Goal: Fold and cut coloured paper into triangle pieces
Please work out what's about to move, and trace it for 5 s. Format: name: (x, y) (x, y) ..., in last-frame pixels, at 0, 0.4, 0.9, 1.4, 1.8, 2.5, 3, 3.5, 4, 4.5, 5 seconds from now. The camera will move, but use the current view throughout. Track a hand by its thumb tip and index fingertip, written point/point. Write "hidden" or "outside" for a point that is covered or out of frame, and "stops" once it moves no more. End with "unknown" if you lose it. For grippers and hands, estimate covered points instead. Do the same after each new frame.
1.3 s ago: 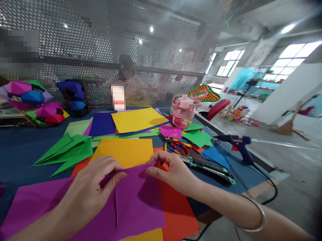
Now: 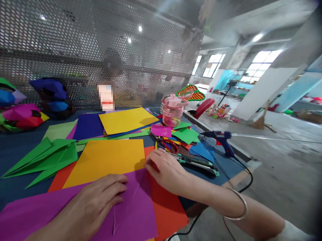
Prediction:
purple paper strip with folded corner: (75, 204) (74, 204) (72, 214) (69, 209) (74, 206) (76, 207) (76, 206) (77, 206) (75, 209) (75, 213) (74, 213)
scissors with red and yellow handles: (165, 144) (162, 145) (154, 143) (127, 178) (138, 162) (143, 154) (135, 167) (144, 152) (147, 150) (140, 161) (125, 178)
left hand: (117, 196)/(130, 191) (123, 200)/(127, 192) (124, 207)/(129, 173) (123, 214)/(124, 160) (123, 217)/(121, 161) (123, 214)/(121, 160) (124, 216)/(122, 160) (124, 215)/(122, 160) (125, 214)/(122, 160) (121, 233)/(123, 164) (121, 236)/(125, 167)
right hand: (148, 162)/(149, 165) (163, 147)/(162, 140) (146, 142)/(148, 139) (117, 190)/(121, 190) (131, 170)/(132, 172) (141, 157)/(140, 159) (127, 178)/(130, 176) (140, 155)/(139, 156) (140, 151)/(139, 151) (135, 159)/(134, 163) (121, 179)/(120, 186)

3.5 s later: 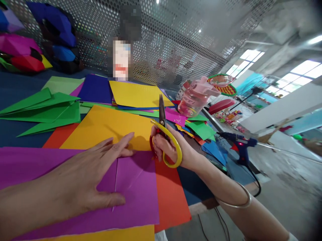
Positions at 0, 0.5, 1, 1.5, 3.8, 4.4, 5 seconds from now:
purple paper strip with folded corner: (73, 173) (70, 175) (70, 179) (69, 178) (72, 178) (70, 178) (66, 181)
scissors with red and yellow handles: (164, 134) (173, 134) (160, 144) (139, 161) (139, 169) (169, 136) (198, 129)
left hand: (124, 193)/(132, 136) (125, 192)/(133, 136) (118, 211)/(131, 141) (117, 214)/(131, 145) (105, 235)/(132, 153) (106, 234)/(130, 143) (109, 225)/(130, 142)
right hand: (155, 137)/(152, 137) (159, 132)/(155, 132) (150, 139)/(146, 144) (131, 158)/(127, 165) (121, 180)/(121, 175) (158, 138)/(156, 138) (183, 126)/(188, 128)

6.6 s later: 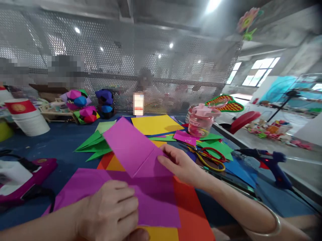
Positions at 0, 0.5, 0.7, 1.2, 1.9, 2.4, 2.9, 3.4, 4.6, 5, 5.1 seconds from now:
purple paper strip with folded corner: (132, 149) (128, 137) (131, 141) (120, 136) (114, 132) (115, 133) (117, 133) (121, 187) (118, 186) stops
left hand: (139, 230)/(132, 230) (145, 161)/(142, 165) (143, 159)/(141, 155) (142, 159)/(137, 163) (143, 161)/(141, 164) (140, 157)/(140, 161) (144, 162)/(146, 169) (140, 184)/(145, 186) unknown
right hand: (158, 157)/(158, 161) (157, 156)/(155, 156) (166, 151)/(159, 147) (165, 149)/(162, 149) (155, 159)/(160, 155) (156, 157)/(160, 153) (161, 154)/(165, 157) (157, 174)/(156, 175) (150, 173)/(155, 176) stops

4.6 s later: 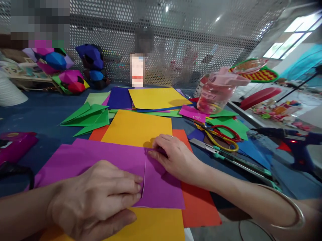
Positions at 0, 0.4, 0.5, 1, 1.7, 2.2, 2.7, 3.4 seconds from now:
right hand: (149, 151)/(156, 155) (152, 150)/(157, 153) (152, 151)/(156, 153) (151, 152)/(158, 154) (152, 152)/(157, 153) (151, 151)/(157, 153) (150, 151)/(155, 153) (148, 170)/(156, 159)

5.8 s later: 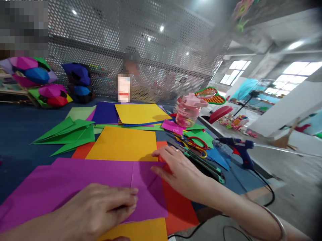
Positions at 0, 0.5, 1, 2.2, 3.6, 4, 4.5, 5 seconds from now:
purple paper strip with folded corner: (96, 183) (100, 174) (107, 150) (120, 107) (130, 106) (132, 112) (127, 111) (125, 113)
right hand: (155, 166)/(153, 157) (137, 172)/(143, 169) (147, 148)/(151, 149) (144, 147)/(148, 152) (142, 148)/(146, 151) (143, 147)/(145, 151) (141, 150)/(143, 152) (140, 153)/(142, 153)

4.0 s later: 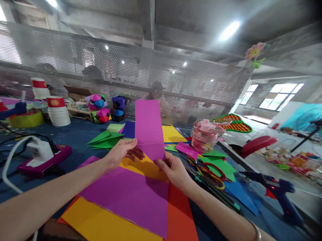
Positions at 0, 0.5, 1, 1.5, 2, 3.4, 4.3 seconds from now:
purple paper strip with folded corner: (149, 131) (147, 129) (145, 131) (142, 129) (141, 129) (139, 128) (147, 137)
left hand: (142, 139)/(142, 154) (150, 159)/(145, 162) (149, 159)/(143, 164) (148, 157)/(144, 160) (146, 153)/(142, 158) (143, 149)/(140, 151) (146, 152)/(147, 147)
right hand: (155, 159)/(156, 164) (153, 161)/(154, 164) (152, 162)/(153, 165) (153, 162)/(155, 165) (154, 162)/(157, 166) (157, 159)/(158, 167) (161, 159)/(157, 156)

